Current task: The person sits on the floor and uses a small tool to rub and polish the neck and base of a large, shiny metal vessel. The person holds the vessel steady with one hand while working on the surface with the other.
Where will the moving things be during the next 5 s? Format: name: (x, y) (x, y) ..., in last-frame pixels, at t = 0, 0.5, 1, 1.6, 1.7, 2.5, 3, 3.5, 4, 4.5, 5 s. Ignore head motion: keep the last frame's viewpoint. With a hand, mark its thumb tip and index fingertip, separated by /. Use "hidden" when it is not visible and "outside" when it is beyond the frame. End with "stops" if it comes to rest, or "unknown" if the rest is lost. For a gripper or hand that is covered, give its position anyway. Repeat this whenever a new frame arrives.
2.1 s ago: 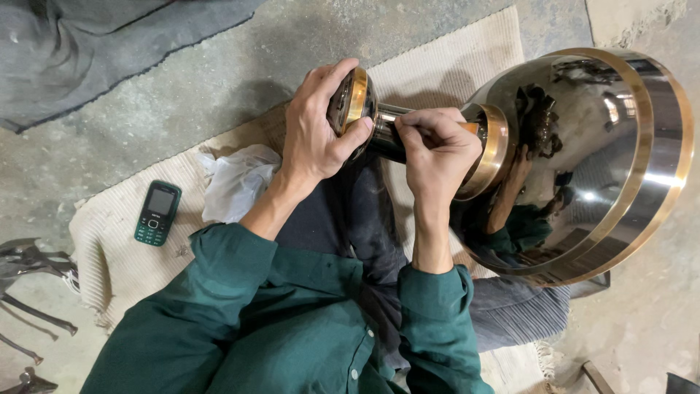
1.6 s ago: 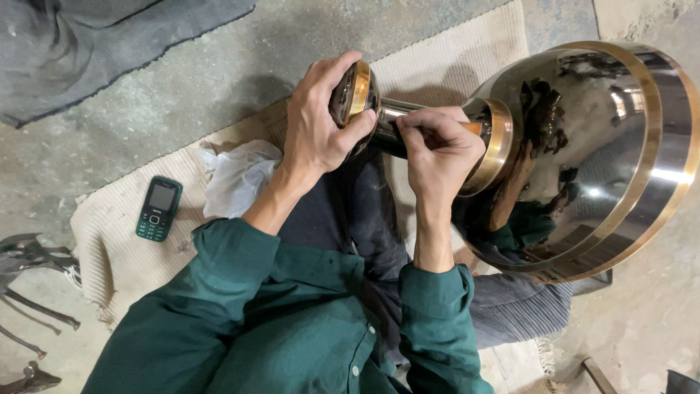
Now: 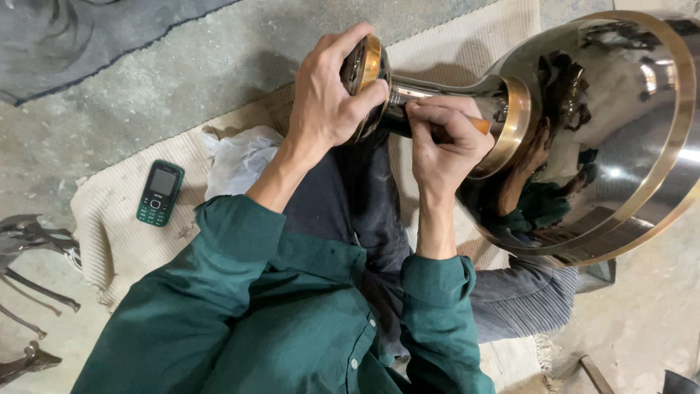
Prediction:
large shiny metal vase with gold bands: (571, 136) (567, 134) (562, 133) (564, 132) (566, 132) (570, 148) (588, 121) (581, 113) (581, 117) stops
small orange-handled hand tool: (457, 117) (454, 123) (449, 126) (445, 129) (450, 129) (657, 275) (513, 119) (470, 84) (469, 86) (470, 87) (468, 93)
left hand: (381, 85)/(365, 26) (379, 80)/(360, 26) (380, 74)/(363, 24) (380, 71)/(361, 20) (378, 74)/(360, 24) (387, 83)/(364, 27) (385, 75)/(365, 4) stops
right hand: (409, 108)/(415, 111) (405, 110)/(413, 117) (402, 115)/(407, 121) (398, 116)/(402, 121) (404, 119)/(409, 124) (639, 239)/(606, 261) (473, 105)/(498, 84) (421, 76)/(429, 76) (420, 77)/(428, 81) (420, 81)/(428, 87) (418, 84)/(425, 90)

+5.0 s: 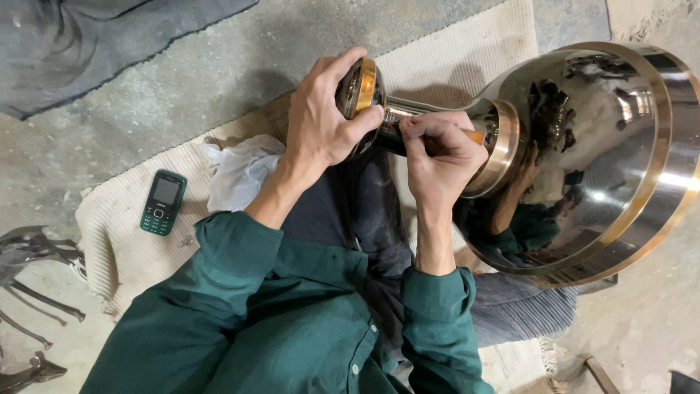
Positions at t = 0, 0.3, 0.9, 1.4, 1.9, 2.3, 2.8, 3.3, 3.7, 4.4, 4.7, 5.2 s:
large shiny metal vase with gold bands: (558, 159) (557, 158) (555, 159) (556, 158) (553, 155) (551, 156) (552, 157) (557, 156) (560, 157) (570, 147) (569, 143) (568, 140)
small orange-handled hand tool: (451, 131) (451, 130) (447, 134) (445, 140) (442, 142) (441, 143) (437, 146) (618, 344) (599, 292) (461, 114) (463, 102) (462, 101)
left hand: (376, 112)/(357, 50) (377, 110)/(358, 50) (373, 109)/(354, 50) (372, 103)/(351, 50) (371, 102)/(349, 56) (372, 95)/(350, 50) (374, 93)/(352, 50) (371, 99)/(350, 43) (383, 95)/(359, 39) (387, 81)/(353, 26) stops
right hand: (403, 122)/(410, 128) (405, 117)/(411, 125) (402, 124)/(410, 134) (398, 129)/(406, 141) (394, 130)/(402, 141) (394, 133)/(400, 142) (391, 135)/(396, 146) (600, 291)/(616, 296) (599, 264)/(562, 286) (429, 103)/(443, 91) (417, 93)/(424, 87) (415, 90)/(422, 85)

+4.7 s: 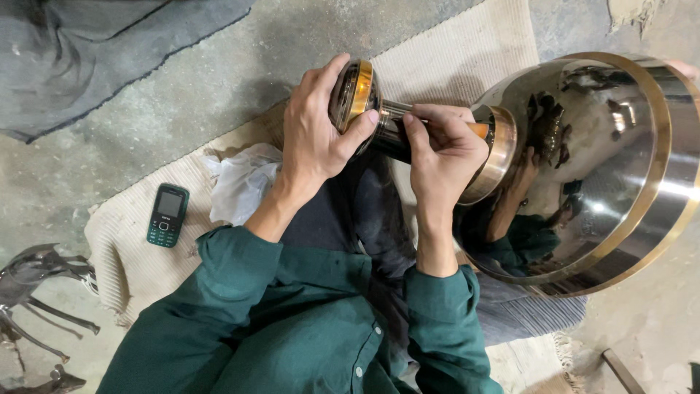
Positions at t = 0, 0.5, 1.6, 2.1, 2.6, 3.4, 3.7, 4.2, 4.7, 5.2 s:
small orange-handled hand tool: (453, 125) (451, 125) (451, 128) (450, 130) (447, 136) (443, 144) (444, 145) (442, 148) (442, 145) (475, 174)
left hand: (375, 113)/(342, 56) (377, 111)/(343, 55) (375, 107)/(341, 53) (376, 106)/(342, 54) (376, 106)/(341, 55) (373, 102)/(336, 58) (372, 104)/(339, 64) (372, 96)/(336, 58) stops
right hand: (407, 117)/(414, 111) (405, 114)/(412, 110) (403, 119)/(411, 117) (401, 123)/(410, 121) (399, 128)/(406, 129) (398, 134)/(404, 137) (398, 133)/(404, 133) (395, 134)/(403, 137) (394, 133)/(401, 139) (424, 155)/(436, 153)

